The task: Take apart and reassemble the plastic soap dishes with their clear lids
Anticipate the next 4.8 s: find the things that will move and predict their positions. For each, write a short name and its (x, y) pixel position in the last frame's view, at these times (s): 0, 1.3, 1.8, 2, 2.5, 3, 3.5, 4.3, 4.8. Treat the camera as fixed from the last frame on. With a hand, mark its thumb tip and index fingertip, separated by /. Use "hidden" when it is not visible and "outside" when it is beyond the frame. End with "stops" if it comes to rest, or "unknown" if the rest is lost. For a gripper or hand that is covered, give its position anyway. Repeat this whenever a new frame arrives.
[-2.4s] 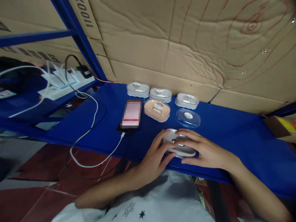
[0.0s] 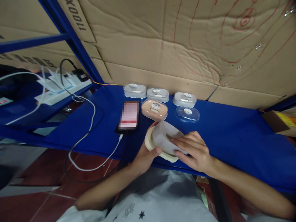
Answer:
gray slotted soap dish insert: (168, 138) (167, 146) (165, 141) (165, 141) (167, 143) (166, 142) (185, 122) (188, 103) (188, 103)
cream soap dish base: (160, 148) (167, 146) (165, 141) (166, 141) (167, 144) (166, 143) (185, 122) (186, 105) (186, 105)
clear lid with sticker: (187, 114) (187, 114) (184, 119) (175, 128) (170, 140) (167, 139) (186, 119) (189, 101) (189, 101)
gray slotted soap dish insert: (184, 100) (184, 100) (184, 100) (184, 100) (184, 100) (184, 100) (184, 100) (191, 107) (208, 141)
cream soap dish base: (184, 101) (184, 101) (184, 101) (184, 101) (184, 101) (184, 101) (184, 101) (192, 109) (209, 142)
clear lid with sticker: (185, 97) (185, 97) (185, 97) (185, 97) (185, 97) (185, 97) (185, 97) (192, 105) (208, 138)
left hand: (160, 148)/(157, 123) (160, 146)/(160, 126) (163, 146)/(156, 124) (165, 147)/(157, 124) (167, 160)/(158, 125) (163, 157)/(155, 126) (168, 146)/(162, 126) (169, 148)/(171, 139) (170, 152)/(174, 144)
right hand: (176, 152)/(170, 142) (188, 120)/(191, 107) (185, 124)/(184, 112) (180, 137)/(176, 122) (171, 160)/(172, 130) (170, 165)/(171, 129) (185, 135)/(184, 113) (194, 115)/(197, 104) (211, 148)/(214, 142)

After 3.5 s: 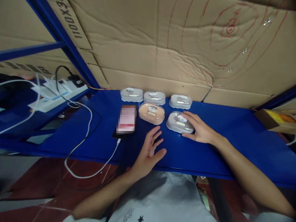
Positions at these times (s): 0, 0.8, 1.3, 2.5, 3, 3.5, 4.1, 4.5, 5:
gray slotted soap dish insert: (180, 123) (184, 102) stops
cream soap dish base: (181, 124) (183, 103) stops
clear lid with sticker: (181, 121) (184, 100) stops
gray slotted soap dish insert: (180, 102) (187, 109) (204, 141) (173, 148) (173, 148) (171, 142) (173, 126) (176, 123) (177, 123)
cream soap dish base: (180, 103) (188, 110) (205, 142) (172, 147) (172, 148) (170, 156) (172, 152) (170, 142) (151, 132)
clear lid with sticker: (181, 99) (187, 107) (204, 138) (174, 143) (180, 121) (182, 114) stops
left hand: (165, 148)/(159, 129) (166, 150)/(169, 141) (168, 154)/(172, 145) (170, 161)/(165, 133) (170, 161)/(165, 135) (173, 161)/(162, 132) (171, 168)/(172, 144) (163, 155)/(156, 129) (137, 129)/(144, 121)
right hand: (182, 136)/(181, 115) (190, 116)/(192, 106) (208, 148)/(211, 141) (178, 155)/(171, 138) (182, 130)/(178, 122) (176, 153)/(174, 144) (177, 154)/(169, 136) (175, 166)/(169, 138) (181, 135)/(175, 127)

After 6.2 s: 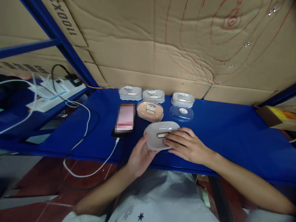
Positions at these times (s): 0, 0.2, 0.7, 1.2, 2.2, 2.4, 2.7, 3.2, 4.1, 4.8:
gray slotted soap dish insert: (162, 136) (162, 136) (163, 138) (164, 138) (164, 138) (165, 138) (164, 138) (179, 118) (185, 113) (185, 113)
cream soap dish base: (162, 136) (162, 135) (164, 137) (164, 137) (165, 137) (165, 137) (164, 137) (179, 119) (184, 113) (184, 113)
clear lid with sticker: (181, 113) (181, 113) (180, 113) (178, 119) (167, 136) (166, 135) (165, 135) (179, 115) (185, 110) (185, 110)
peach slotted soap dish insert: (150, 112) (150, 112) (150, 112) (150, 112) (150, 112) (150, 112) (150, 112) (150, 112) (163, 141) (163, 139)
cream soap dish base: (150, 112) (150, 112) (150, 112) (150, 112) (150, 112) (150, 112) (150, 112) (150, 112) (163, 142) (164, 145)
clear lid with sticker: (150, 109) (150, 109) (150, 109) (150, 109) (150, 109) (150, 109) (150, 109) (150, 109) (161, 127) (152, 110)
left hand: (149, 133)/(156, 125) (149, 132)/(155, 124) (150, 132)/(156, 128) (152, 132)/(158, 129) (151, 133)/(162, 129) (150, 131)/(162, 129) (150, 130)/(162, 129) (154, 134)/(161, 128) (165, 152)/(166, 137) (164, 149)/(163, 134)
right hand: (171, 150)/(165, 142) (171, 149)/(163, 143) (181, 124)/(181, 111) (180, 128)/(179, 115) (170, 155)/(169, 132) (170, 154)/(167, 130) (169, 151)/(165, 128) (181, 127)/(181, 110) (173, 133)/(171, 124) (164, 140)/(161, 136)

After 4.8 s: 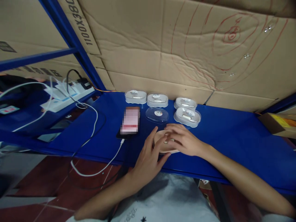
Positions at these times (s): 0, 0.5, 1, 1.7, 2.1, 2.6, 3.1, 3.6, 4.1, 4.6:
peach slotted soap dish insert: (166, 142) (171, 133) (171, 133) (181, 145) (177, 143) (167, 128) (154, 128) (154, 128) (155, 129) (167, 127)
cream soap dish base: (167, 148) (170, 149) (156, 128) (162, 133) (161, 154) (170, 164) (169, 149) (164, 149) (176, 170) (162, 146)
left hand: (167, 152)/(166, 137) (170, 156)/(167, 145) (163, 149)/(161, 131) (164, 150)/(164, 142) (158, 165)/(162, 164) (161, 180)/(164, 178) (163, 161)/(166, 159) (147, 139)/(165, 137) (159, 157)/(177, 161) (148, 137)/(163, 135)
right hand: (168, 143)/(164, 139) (174, 141)/(170, 137) (174, 146)/(171, 137) (173, 139)/(175, 139) (180, 132)/(176, 134) (179, 129)/(175, 125) (172, 161)/(165, 144) (175, 173)/(168, 151) (167, 148)/(160, 133) (177, 140)/(173, 132)

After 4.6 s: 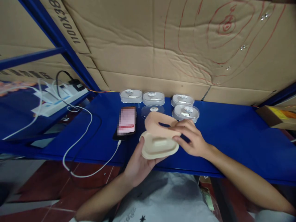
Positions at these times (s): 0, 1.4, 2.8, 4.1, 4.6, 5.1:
peach slotted soap dish insert: (162, 126) (155, 141) (161, 148) (162, 144) stops
cream soap dish base: (159, 146) (155, 141) (159, 147) (162, 144) (159, 145) (159, 144)
clear lid with sticker: (153, 110) (153, 110) (154, 116) (164, 141) (162, 143) (161, 141)
left hand: (144, 137)/(160, 133) (140, 133)/(154, 129) (148, 136)/(157, 135) (148, 131)/(164, 132) stops
right hand: (174, 138)/(170, 130) (164, 161)/(155, 151) (158, 125)/(154, 114) (167, 160)/(163, 138) (166, 162)/(162, 144) (166, 161)/(159, 139)

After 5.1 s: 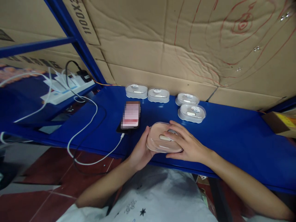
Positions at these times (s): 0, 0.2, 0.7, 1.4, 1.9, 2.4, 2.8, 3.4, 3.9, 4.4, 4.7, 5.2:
gray slotted soap dish insert: (187, 100) (187, 100) (187, 100) (187, 100) (187, 100) (184, 104) (178, 120) (171, 148) (171, 142) (170, 144) (171, 144) (174, 146)
cream soap dish base: (187, 101) (187, 101) (187, 101) (187, 101) (187, 101) (184, 105) (178, 121) (171, 149) (171, 143) (170, 144) (170, 144) (174, 146)
clear lid with sticker: (187, 97) (187, 97) (187, 97) (187, 97) (187, 97) (185, 101) (178, 117) (171, 145) (171, 140) (173, 137) (179, 125) (180, 121)
gray slotted soap dish insert: (192, 113) (192, 113) (192, 113) (192, 113) (206, 114) (211, 118) stops
cream soap dish base: (191, 114) (191, 114) (191, 114) (191, 114) (204, 115) (208, 119) stops
clear lid with sticker: (192, 111) (192, 111) (192, 111) (192, 111) (207, 112) (211, 116) stops
peach slotted soap dish insert: (165, 139) (162, 137) (168, 121) (155, 111) stops
cream soap dish base: (165, 138) (161, 136) (168, 121) (155, 111) stops
clear lid with sticker: (166, 137) (163, 134) (169, 118) (155, 108) stops
left hand: (150, 126)/(165, 127) (148, 125)/(162, 125) (159, 134)/(164, 130) (159, 134)/(165, 128) (153, 132)/(154, 118) (150, 130)/(151, 118) (157, 140)/(161, 126) (170, 158)/(169, 130) (170, 154)/(169, 130) (169, 153)/(161, 124) (168, 153)/(166, 129) (171, 160)/(175, 145)
right hand: (167, 157)/(163, 135) (170, 154)/(165, 137) (173, 132)/(171, 118) (174, 133)/(168, 129) (182, 119)/(184, 107) (176, 113)/(180, 101) (173, 126)/(172, 117) (172, 162)/(165, 134) (175, 157)/(169, 126) (176, 148)/(170, 127) (182, 123)/(179, 120) (186, 122)/(189, 110)

